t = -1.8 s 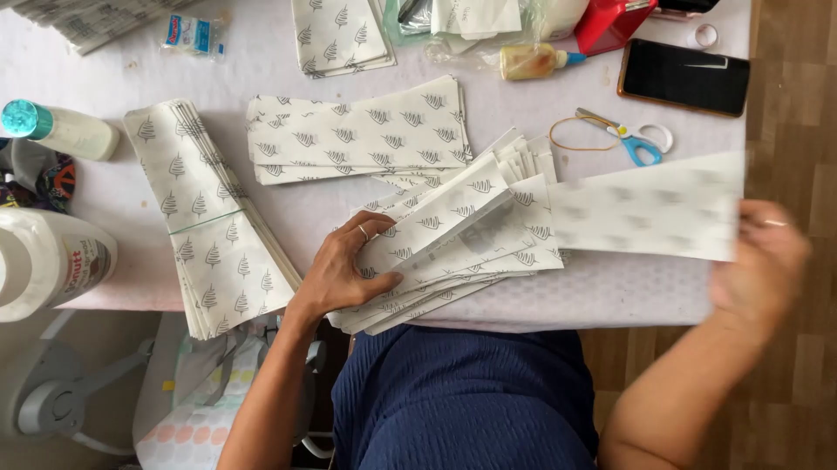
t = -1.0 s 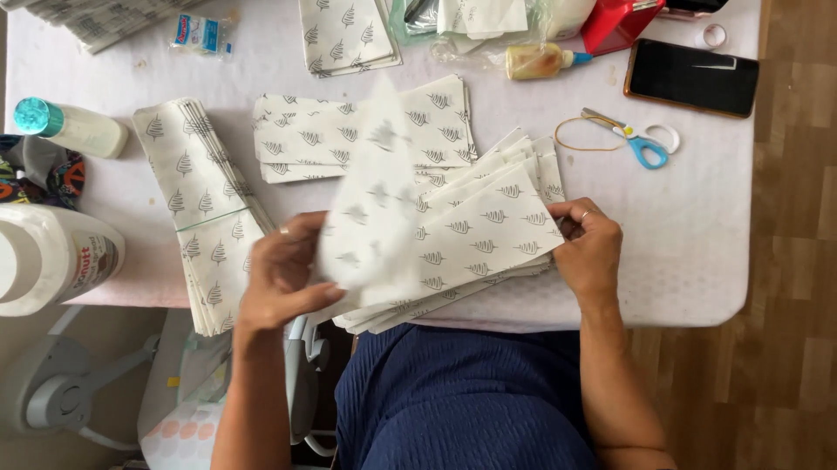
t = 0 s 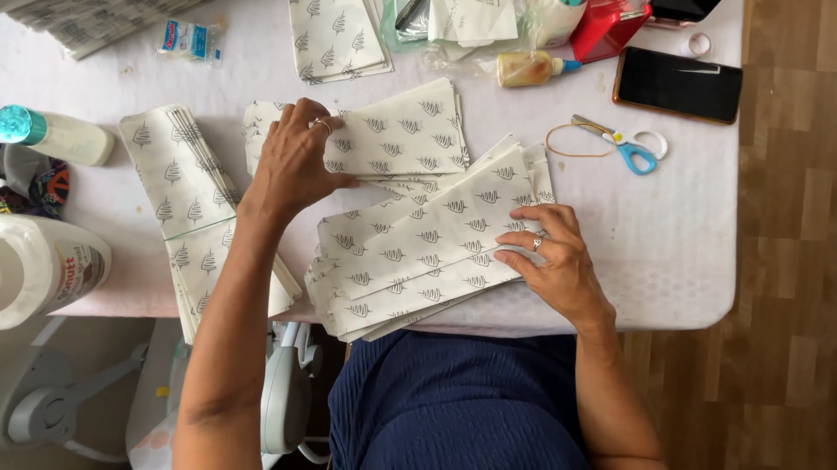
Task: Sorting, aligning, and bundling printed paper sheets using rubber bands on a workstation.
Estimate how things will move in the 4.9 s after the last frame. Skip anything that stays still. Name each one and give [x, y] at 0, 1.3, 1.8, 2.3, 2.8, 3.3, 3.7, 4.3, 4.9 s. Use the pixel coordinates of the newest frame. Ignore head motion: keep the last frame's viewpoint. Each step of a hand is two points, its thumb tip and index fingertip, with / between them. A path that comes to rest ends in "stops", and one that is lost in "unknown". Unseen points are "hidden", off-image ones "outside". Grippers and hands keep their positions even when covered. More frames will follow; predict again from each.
folded leaf-print paper sheet: [366, 131] [440, 230] [206, 258] [416, 250] [189, 232] [438, 235] [425, 241] [425, 241] hidden
folded leaf-print paper sheet: hidden hidden hidden hidden hidden [363, 137] [363, 137] [368, 121] [438, 227]
left hand: [358, 187]/[337, 128] [388, 286]/[386, 210] [184, 338]/[125, 282] [382, 312]/[374, 245] [190, 323]/[149, 277] [443, 300]/[392, 211] [354, 182]/[330, 112] [345, 189]/[305, 128] [378, 293]/[373, 230]
right hand: [500, 249]/[497, 242] [505, 221]/[517, 204] [562, 209]/[569, 191] [492, 247]/[507, 204] [583, 202]/[593, 193] [568, 194]/[561, 186] [494, 246]/[493, 236] [495, 247]/[496, 234] [512, 219]/[525, 197]

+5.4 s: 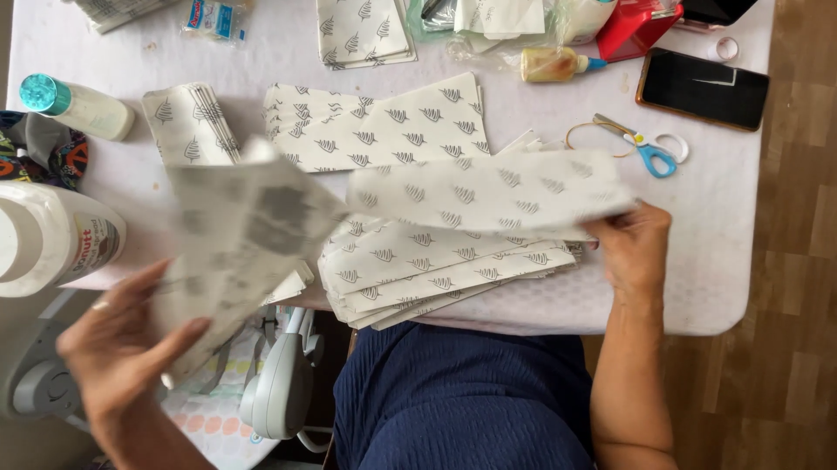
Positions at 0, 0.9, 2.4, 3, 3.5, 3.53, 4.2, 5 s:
folded leaf-print paper sheet: [242, 248] [394, 262] [450, 241] hidden hidden hidden hidden hidden
folded leaf-print paper sheet: [386, 128] [386, 128] [393, 124] [464, 219] [408, 247] [394, 254] [462, 240] [465, 231]
folded leaf-print paper sheet: hidden hidden hidden hidden [558, 214] [557, 214] [589, 159] hidden
left hand: [207, 322]/[158, 267] [351, 323]/[335, 249] [365, 184]/[339, 125] [400, 272]/[398, 200] [360, 310]/[351, 230] [348, 311]/[333, 233] [434, 270]/[411, 203] [434, 280]/[422, 240]
right hand: [573, 217]/[593, 224] [585, 211]/[586, 208] [585, 214]/[597, 196] [537, 193]/[547, 165] [594, 196]/[607, 192] [600, 197]/[613, 190] [665, 207]/[692, 169] [574, 222]/[589, 205]

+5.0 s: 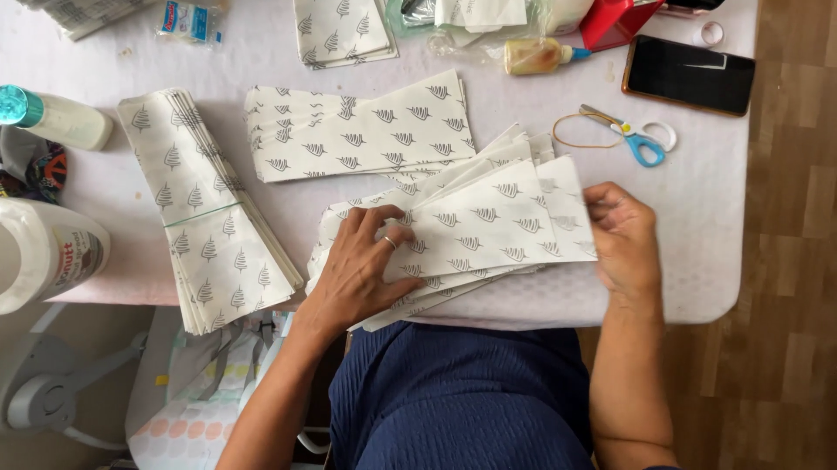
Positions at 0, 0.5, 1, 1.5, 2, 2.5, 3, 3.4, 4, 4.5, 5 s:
folded leaf-print paper sheet: [451, 228] [429, 232] hidden hidden hidden hidden hidden hidden hidden hidden hidden
folded leaf-print paper sheet: [565, 211] [613, 181] [436, 239] [431, 235] hidden hidden hidden hidden hidden hidden hidden
folded leaf-print paper sheet: [366, 131] [366, 131] [370, 126] [407, 151] [430, 223] [270, 165] [447, 218] [361, 234] [449, 210] [443, 219] [433, 238]
folded leaf-print paper sheet: hidden hidden hidden hidden [555, 194] [527, 207] hidden hidden hidden hidden hidden
left hand: [423, 279]/[408, 240] [385, 207]/[359, 195] [355, 184]/[334, 114] [368, 220]/[354, 149] [375, 292]/[365, 209] [235, 251]/[189, 187] [389, 291]/[381, 216] [309, 301]/[284, 235] [397, 270]/[378, 195] [443, 295]/[414, 182] [359, 179]/[337, 114]
right hand: [562, 214]/[576, 197] [748, 197]/[733, 176] [545, 217]/[549, 197] [557, 163]/[554, 140] [553, 184]/[560, 171] [630, 186]/[637, 182] [513, 205]/[519, 187] [579, 181]/[586, 178] [544, 197]/[538, 195] [493, 259]/[496, 204] [484, 283]/[477, 241]

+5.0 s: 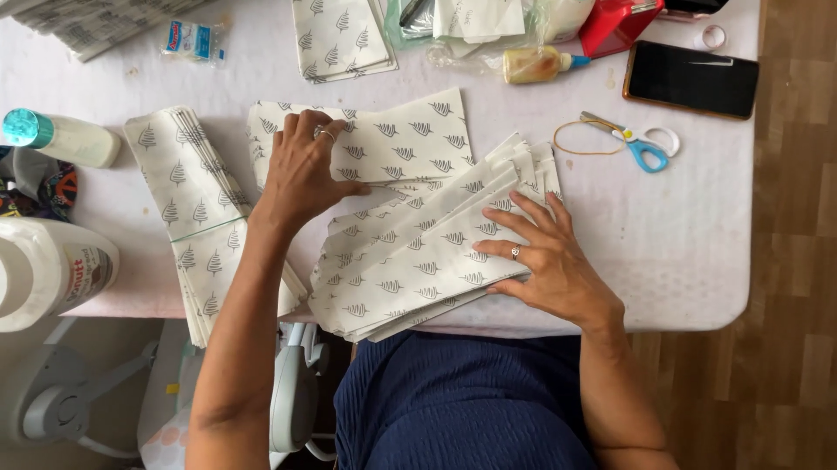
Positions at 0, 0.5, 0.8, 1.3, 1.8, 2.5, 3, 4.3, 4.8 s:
folded leaf-print paper sheet: [373, 138] [406, 135] [443, 216] [443, 230] [197, 240] [429, 245] [442, 235] hidden hidden
folded leaf-print paper sheet: hidden hidden hidden hidden hidden [559, 212] [693, 214] hidden hidden
folded leaf-print paper sheet: hidden hidden hidden hidden hidden [364, 144] [364, 144] [401, 187] [411, 241]
left hand: [361, 191]/[339, 128] [360, 200]/[321, 130] [389, 262]/[384, 196] [396, 290]/[385, 216] [185, 327]/[125, 271] [396, 308]/[381, 232] [431, 312]/[398, 214] [359, 257]/[353, 190] [363, 313]/[355, 232]
right hand: [487, 293]/[479, 252] [531, 207]/[534, 175] [531, 197]/[537, 180] [525, 220]/[540, 202] [553, 222]/[555, 208] [560, 217]/[562, 208] [692, 197]/[693, 195] [554, 171]/[544, 149] [543, 199]/[552, 186]

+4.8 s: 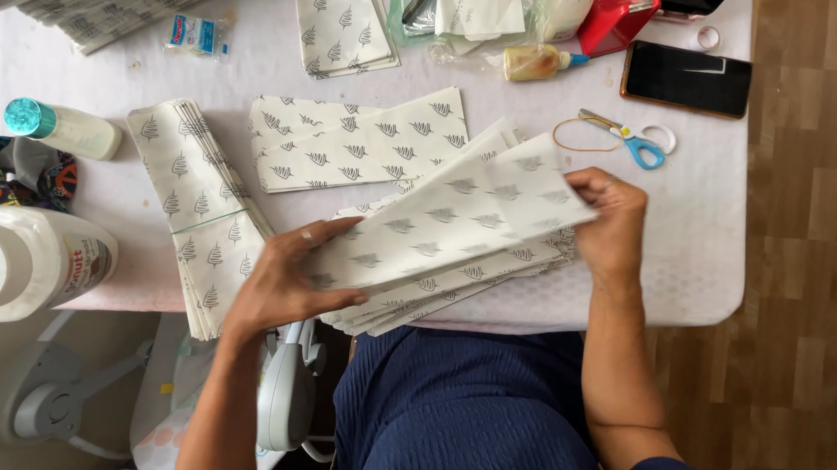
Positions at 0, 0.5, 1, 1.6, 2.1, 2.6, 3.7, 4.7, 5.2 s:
folded leaf-print paper sheet: [412, 232] [307, 206] [442, 229] [205, 216] [431, 221] [426, 239] hidden hidden hidden
folded leaf-print paper sheet: [536, 189] [443, 228] hidden hidden hidden hidden hidden hidden hidden
folded leaf-print paper sheet: hidden hidden hidden hidden [376, 139] [376, 139] [443, 217] [400, 263] [422, 240]
left hand: [364, 303]/[357, 223] [277, 306]/[243, 240] [383, 307]/[379, 223] [166, 331]/[117, 245] [384, 268]/[377, 201] [367, 192]/[353, 130] [386, 270]/[383, 196] [340, 321]/[327, 251] [383, 294]/[367, 222]
right hand: [542, 193]/[550, 180] [545, 205]/[543, 194] [520, 216]/[523, 196] [550, 202]/[547, 194] [556, 199]/[557, 193] [491, 250]/[490, 239] [515, 198]/[531, 177] [556, 182]/[545, 185] [591, 197]/[591, 190]

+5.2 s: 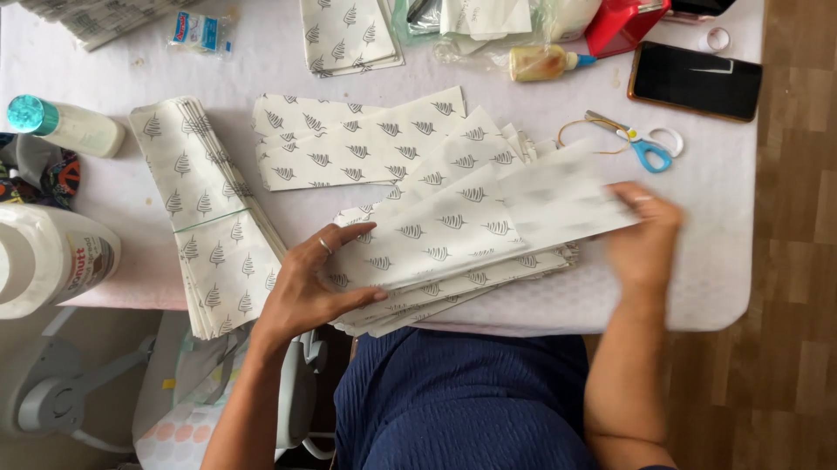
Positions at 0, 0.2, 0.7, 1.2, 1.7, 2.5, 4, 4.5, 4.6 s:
folded leaf-print paper sheet: [425, 242] [434, 227] hidden hidden hidden hidden hidden hidden hidden
folded leaf-print paper sheet: [562, 198] [684, 196] [448, 228] [431, 250] hidden hidden hidden hidden hidden
folded leaf-print paper sheet: [364, 137] [364, 137] [364, 137] [376, 130] [436, 198] [198, 205] hidden hidden hidden
folded leaf-print paper sheet: hidden hidden hidden hidden hidden hidden [538, 190] [451, 252] [451, 252]
left hand: [385, 295]/[370, 222] [401, 281]/[383, 213] [352, 161]/[332, 127] [348, 175]/[321, 123] [382, 251]/[378, 192] [150, 309]/[86, 239] [344, 169]/[335, 122] [343, 184]/[326, 127] [337, 170]/[324, 113]
right hand: [595, 199]/[596, 192] [706, 181]/[714, 179] [556, 209]/[548, 211] [478, 253]/[478, 226] [516, 189]/[538, 163] [554, 208]/[558, 198] [654, 186]/[667, 179] [571, 200]/[572, 194] [579, 195]/[582, 189]

